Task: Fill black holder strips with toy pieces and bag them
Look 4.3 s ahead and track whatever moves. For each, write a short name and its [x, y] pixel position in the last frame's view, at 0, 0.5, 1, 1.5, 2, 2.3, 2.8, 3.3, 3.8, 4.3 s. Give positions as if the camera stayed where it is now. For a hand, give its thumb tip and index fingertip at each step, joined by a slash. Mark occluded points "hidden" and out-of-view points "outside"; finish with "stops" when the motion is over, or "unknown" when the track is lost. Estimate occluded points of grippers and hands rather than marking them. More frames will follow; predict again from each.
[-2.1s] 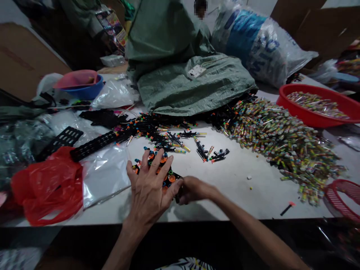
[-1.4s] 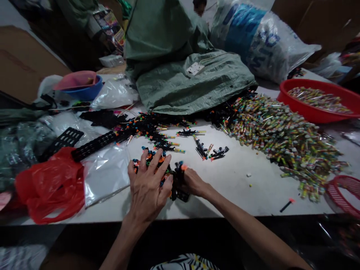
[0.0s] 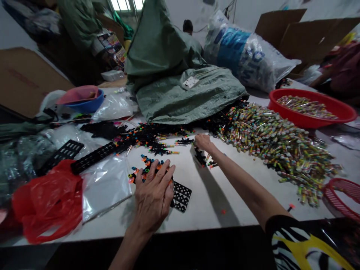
small black toy gun: [200, 157] [200, 157] [200, 160] [194, 171] hidden hidden hidden hidden hidden hidden
small black toy gun: hidden [161, 150] [161, 150] [161, 150] [161, 150] [165, 152] [189, 165] hidden hidden hidden
small black toy gun: hidden hidden hidden hidden hidden hidden [157, 144] [157, 144] [173, 157] [195, 172]

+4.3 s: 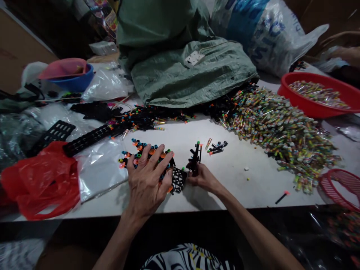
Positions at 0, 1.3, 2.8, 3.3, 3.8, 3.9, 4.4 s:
small black toy gun: hidden hidden hidden [188, 153] [191, 161] stops
small black toy gun: hidden [180, 136] [176, 132] [189, 135] stops
right hand: [183, 182]/[183, 175] [189, 157]/[187, 142] [178, 146]/[178, 138] [181, 161]/[183, 151] [199, 159]/[193, 154] [209, 160]/[202, 155] [198, 153]/[192, 151]

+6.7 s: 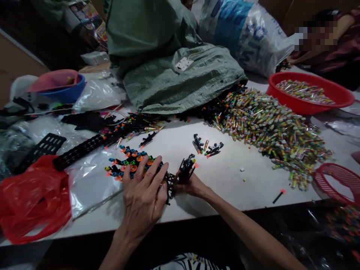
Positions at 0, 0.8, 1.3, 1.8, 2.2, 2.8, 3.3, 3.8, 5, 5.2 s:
small black toy gun: [148, 140] [158, 132] [191, 147] [195, 157] [183, 158] hidden hidden hidden hidden hidden
small black toy gun: hidden [194, 153] [194, 153] [194, 153] [194, 153] [194, 153] [192, 152] [204, 182] [209, 207] [184, 184]

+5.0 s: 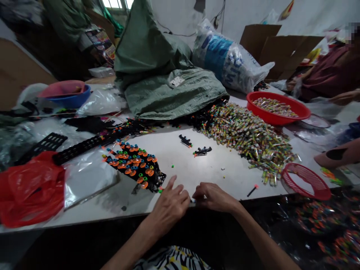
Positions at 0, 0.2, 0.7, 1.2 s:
small black toy gun: [191, 200] [172, 181] [181, 181] [191, 180]
left hand: [186, 203]/[188, 203] [161, 206]/[171, 199] [175, 191]/[185, 182] [190, 185]/[196, 182]
right hand: [194, 205]/[191, 206] [182, 192]/[181, 189] [188, 174]/[189, 170] [203, 182]/[200, 180]

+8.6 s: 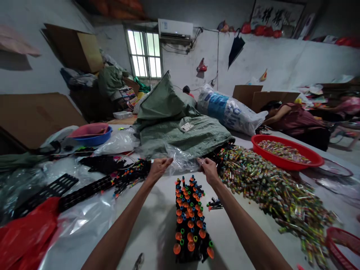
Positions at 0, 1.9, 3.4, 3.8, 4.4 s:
black perforated holder strip with toy pieces: [190, 221] [183, 211] outside outside hidden
clear plastic bag: [183, 160] [177, 195] outside outside outside
right hand: [195, 162]/[200, 169] [191, 217]/[188, 216] outside outside outside

